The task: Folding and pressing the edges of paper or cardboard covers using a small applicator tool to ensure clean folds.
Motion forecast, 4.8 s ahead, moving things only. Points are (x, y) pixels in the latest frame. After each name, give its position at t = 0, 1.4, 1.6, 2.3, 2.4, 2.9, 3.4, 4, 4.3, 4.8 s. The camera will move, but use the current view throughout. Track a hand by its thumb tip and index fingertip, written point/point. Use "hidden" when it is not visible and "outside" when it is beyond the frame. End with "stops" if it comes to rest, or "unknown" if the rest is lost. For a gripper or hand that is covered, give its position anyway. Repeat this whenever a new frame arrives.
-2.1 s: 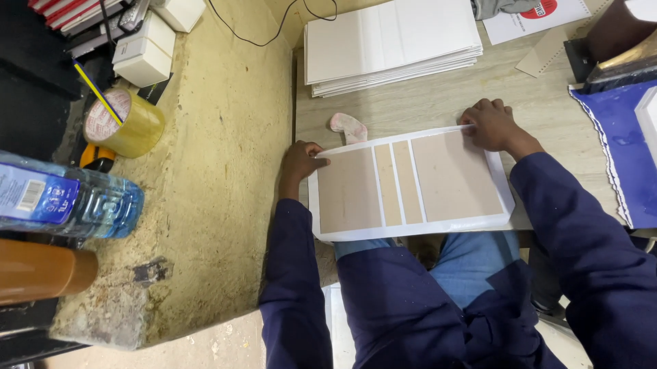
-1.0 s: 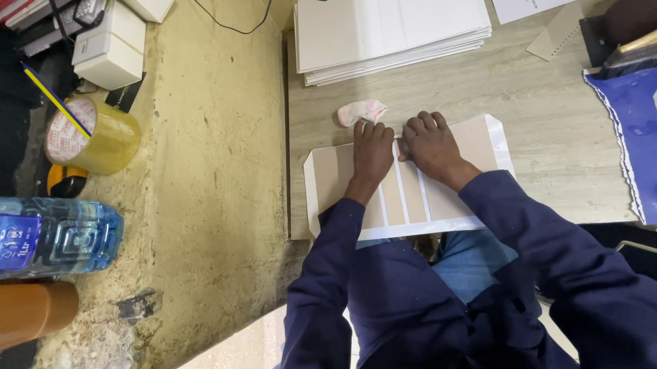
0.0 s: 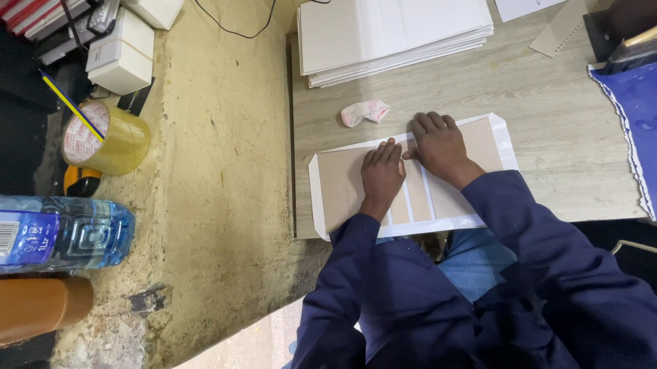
small pink and white sock: (365, 112) (365, 112) (365, 112) (365, 112) (365, 112) (365, 112) (365, 112) (344, 147) (355, 135) (475, 117)
left hand: (399, 158)/(400, 146) (376, 158)/(363, 144) (368, 157)/(365, 153) (352, 159)/(348, 152) (350, 159)/(349, 153) (347, 161)/(342, 151) (347, 163)/(345, 152) (345, 162)/(346, 157) stops
right hand: (405, 153)/(413, 128) (405, 155)/(417, 142) (405, 155)/(417, 142) (415, 150)/(430, 133) (417, 149)/(431, 137) (435, 143)/(456, 120) (427, 146)/(442, 141) (363, 148)/(364, 145) (372, 138)/(371, 137) (499, 115)/(491, 121)

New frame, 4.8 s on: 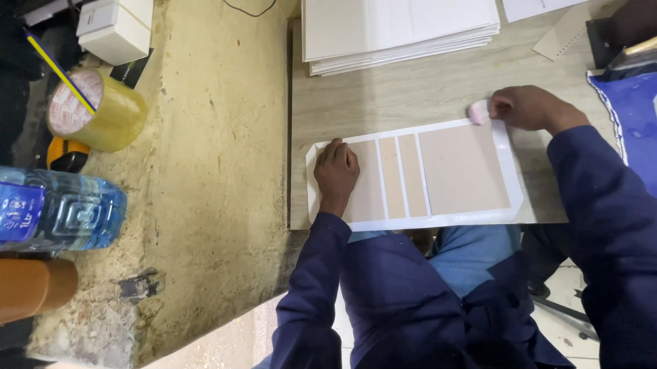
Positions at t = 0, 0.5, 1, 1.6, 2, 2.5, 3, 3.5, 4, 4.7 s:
cardboard cover with white paper edges: (414, 174) (410, 175) (413, 174) (414, 190) (416, 225) (427, 239) (439, 202) (469, 182) (410, 165) (400, 165)
small pink and white sock: (479, 112) (383, 147) (359, 147) (367, 74) stops
left hand: (343, 147)/(346, 148) (350, 151)/(345, 137) (351, 151)/(352, 151) (367, 244)/(362, 237) (354, 219)/(340, 224) (391, 226)/(368, 221) (419, 264)/(407, 250) (396, 263)/(395, 261) (320, 154)/(315, 148) (331, 140)/(329, 134)
right hand: (500, 112)/(492, 117) (402, 144)/(401, 144) (366, 142)/(365, 139) (392, 140)/(391, 139) (367, 216)/(346, 177) (377, 223)/(374, 217) (421, 157)/(427, 145) (528, 91)/(554, 63) (483, 101)/(483, 102) (394, 142)/(399, 114)

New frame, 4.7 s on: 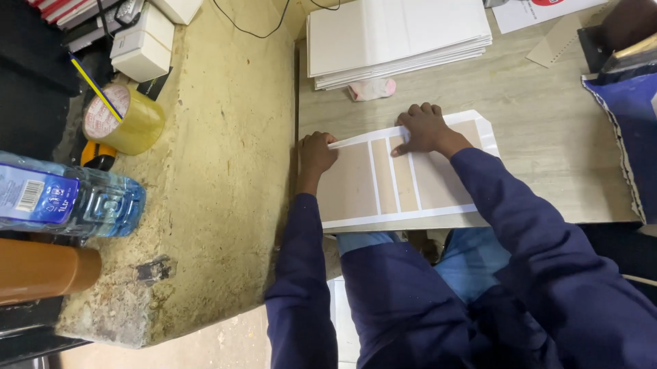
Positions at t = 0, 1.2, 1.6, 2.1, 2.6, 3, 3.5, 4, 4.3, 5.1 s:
small pink and white sock: (372, 89) (372, 89) (372, 89) (372, 89) (372, 89) (372, 89) (372, 89) (372, 89) (372, 89) (378, 172)
left hand: (338, 152)/(336, 146) (379, 158)/(379, 138) (382, 160)/(384, 150) (371, 156)/(360, 145) (364, 157)/(363, 158) (350, 160)/(338, 149) (344, 161)/(342, 155) (344, 161)/(336, 145) (345, 162)/(341, 146) (341, 160)/(341, 152)
right hand: (398, 152)/(402, 126) (395, 154)/(400, 149) (396, 153)/(400, 135) (394, 154)/(405, 148) (399, 156)/(416, 134) (402, 153)/(418, 146) (411, 150)/(442, 131) (426, 145)/(456, 117) (431, 146)/(455, 130) (377, 171)/(381, 164)

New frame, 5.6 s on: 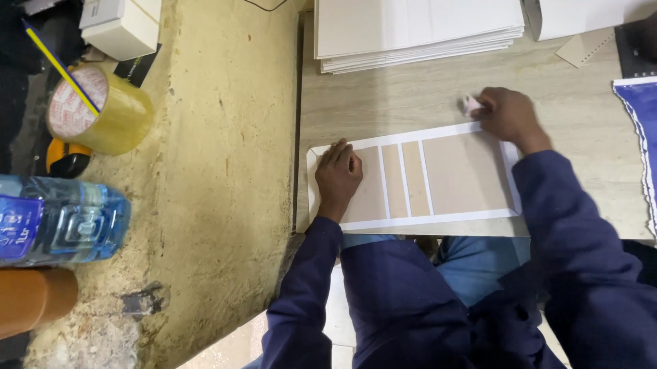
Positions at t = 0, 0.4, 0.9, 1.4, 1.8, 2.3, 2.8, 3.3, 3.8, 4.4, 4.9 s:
cardboard cover with white paper edges: (415, 178) (414, 179) (416, 182) (415, 184) (418, 183) (416, 179) (414, 180) (416, 180) (414, 185) (398, 244) (409, 223)
small pink and white sock: (472, 105) (354, 148) (365, 157) (365, 154) (359, 151) (489, 118) (372, 128) (316, 136) (438, 86) (453, 83) (453, 83)
left hand: (351, 156)/(351, 148) (346, 157)/(347, 152) (347, 158)/(348, 152) (348, 157)/(348, 152) (349, 157)/(347, 144) (347, 156)/(346, 149) (351, 158)/(349, 155) (359, 167)/(355, 168) (389, 226)/(385, 251) (324, 218)/(293, 216) (358, 157)/(361, 155)
right hand: (471, 114)/(479, 111) (360, 151)/(363, 144) (370, 150)/(369, 143) (374, 145)/(370, 141) (368, 150)/(371, 145) (491, 126)/(495, 125) (378, 135)/(379, 129) (322, 143)/(327, 137) (432, 117)/(432, 95) (412, 207)/(422, 202) (449, 124)/(441, 116)

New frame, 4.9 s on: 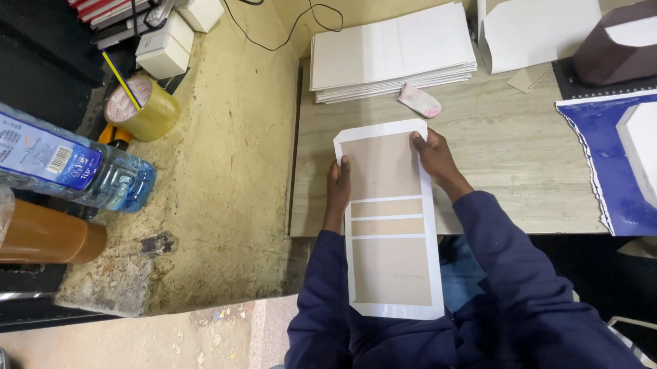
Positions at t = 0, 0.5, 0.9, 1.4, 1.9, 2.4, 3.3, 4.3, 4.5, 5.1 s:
left hand: (342, 159)/(347, 162) (339, 167)/(344, 166) (329, 155)/(330, 146) (329, 159)/(328, 154) (330, 163)/(327, 154) (324, 168)/(328, 161) (340, 150)/(344, 148) (352, 166)/(353, 152) (356, 169)/(358, 158) (363, 163)/(362, 149)
right hand: (415, 129)/(410, 125) (414, 132)/(420, 118) (415, 132)/(415, 124) (415, 135)/(411, 134) (414, 134)/(414, 139) (415, 136)/(415, 142) (419, 135)/(416, 137) (359, 171)/(357, 165) (360, 170)/(365, 154) (377, 166)/(381, 161)

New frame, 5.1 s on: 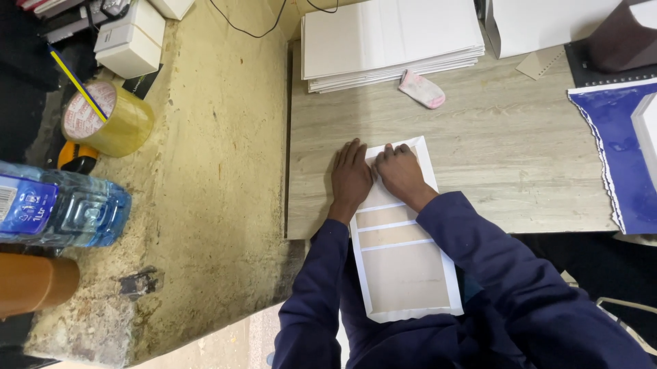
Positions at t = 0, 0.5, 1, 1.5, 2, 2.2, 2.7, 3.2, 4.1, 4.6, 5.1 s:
cardboard cover with white paper edges: (402, 229) (400, 224) (401, 225) (398, 224) (399, 222) (399, 225) (398, 225) (400, 226) (412, 215) (409, 213) (400, 212)
small pink and white sock: (422, 89) (422, 89) (422, 89) (368, 122) (361, 139) (354, 146) (427, 132) (476, 112) stops
left hand: (365, 161)/(364, 146) (362, 160)/(366, 155) (367, 161)/(367, 151) (366, 162)/(370, 150) (365, 167)/(367, 164) (369, 176)/(371, 177) (356, 170)/(359, 174) (331, 159)/(338, 154) (326, 155)/(342, 162) (340, 148)/(346, 146) (340, 145)/(340, 140)
right hand: (379, 163)/(383, 156) (382, 157)/(404, 135) (397, 158)/(408, 154) (375, 138)/(368, 132) (372, 151)/(371, 147) (356, 153)/(358, 148) (425, 140)/(427, 135) (372, 296)/(363, 298) (453, 139)/(451, 144) (434, 120)/(429, 116) (432, 121)/(428, 121)

